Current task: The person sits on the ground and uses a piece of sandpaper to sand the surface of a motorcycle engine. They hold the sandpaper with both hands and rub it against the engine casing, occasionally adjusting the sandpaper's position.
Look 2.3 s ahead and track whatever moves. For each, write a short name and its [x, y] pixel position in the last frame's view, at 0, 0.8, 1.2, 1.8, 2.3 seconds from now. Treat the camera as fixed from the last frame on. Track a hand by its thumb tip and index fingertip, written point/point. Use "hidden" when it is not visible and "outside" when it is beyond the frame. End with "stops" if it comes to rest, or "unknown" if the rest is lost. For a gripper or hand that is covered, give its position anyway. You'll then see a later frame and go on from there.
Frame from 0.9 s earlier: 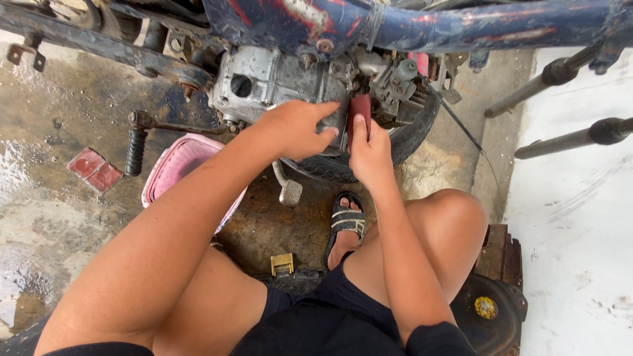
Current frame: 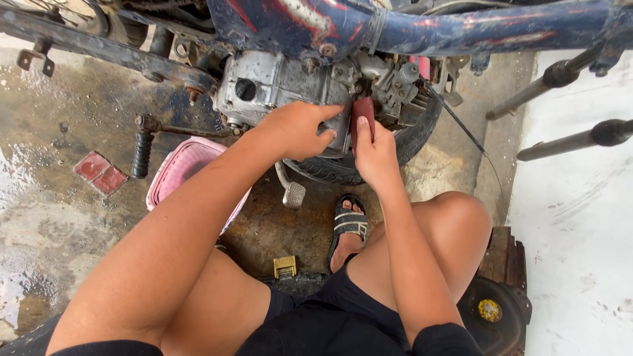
left hand: [331, 130]/[337, 109] [240, 227]/[233, 226] [221, 179]/[229, 189] [360, 76]/[362, 95] [310, 120]/[319, 102]

